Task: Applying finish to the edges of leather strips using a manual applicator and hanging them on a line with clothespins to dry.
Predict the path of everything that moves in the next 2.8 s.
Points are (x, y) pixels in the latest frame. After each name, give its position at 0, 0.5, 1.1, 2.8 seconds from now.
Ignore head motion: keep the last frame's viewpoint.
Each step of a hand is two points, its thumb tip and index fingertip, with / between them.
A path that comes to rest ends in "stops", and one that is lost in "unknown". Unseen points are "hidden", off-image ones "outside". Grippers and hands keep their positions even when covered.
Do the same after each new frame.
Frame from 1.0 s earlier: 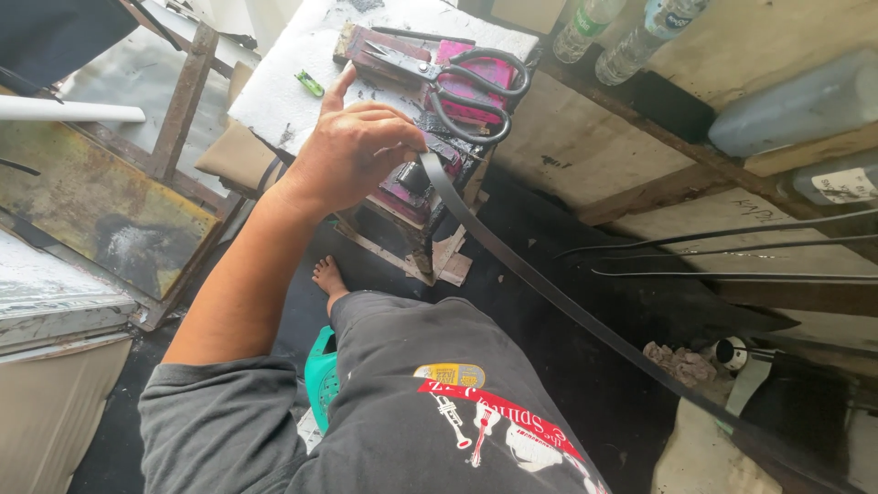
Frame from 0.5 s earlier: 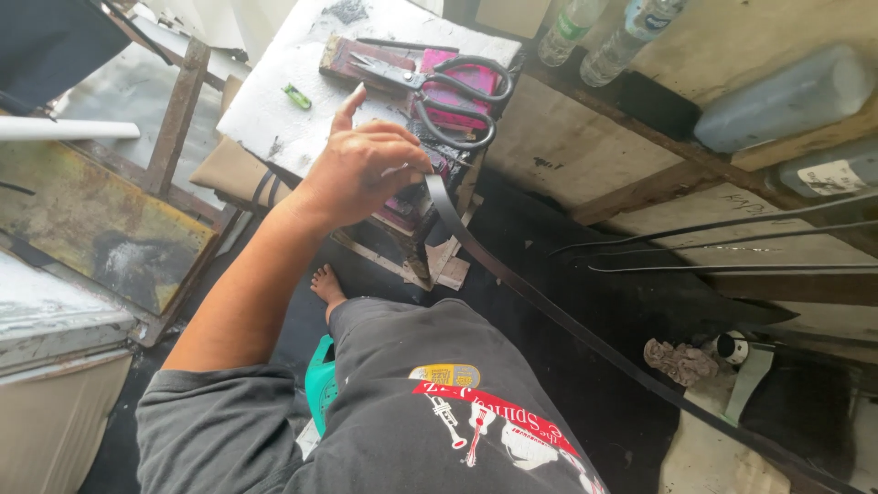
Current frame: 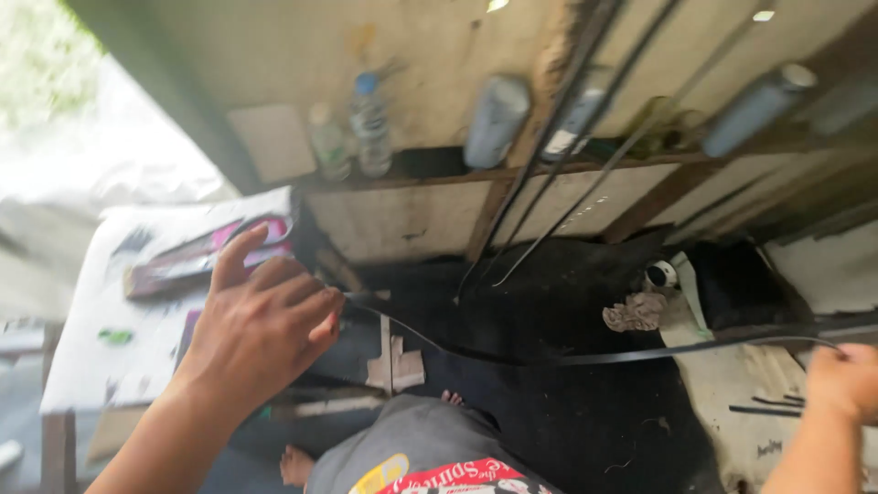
long black leather strip: (576, 360) (543, 356) (733, 343) (758, 181)
left hand: (329, 298)/(322, 319) (572, 249)/(557, 260) (828, 221)/(792, 228) unknown
right hand: (821, 357)/(829, 348) (682, 382)/(678, 386) (701, 344)/(695, 342) outside

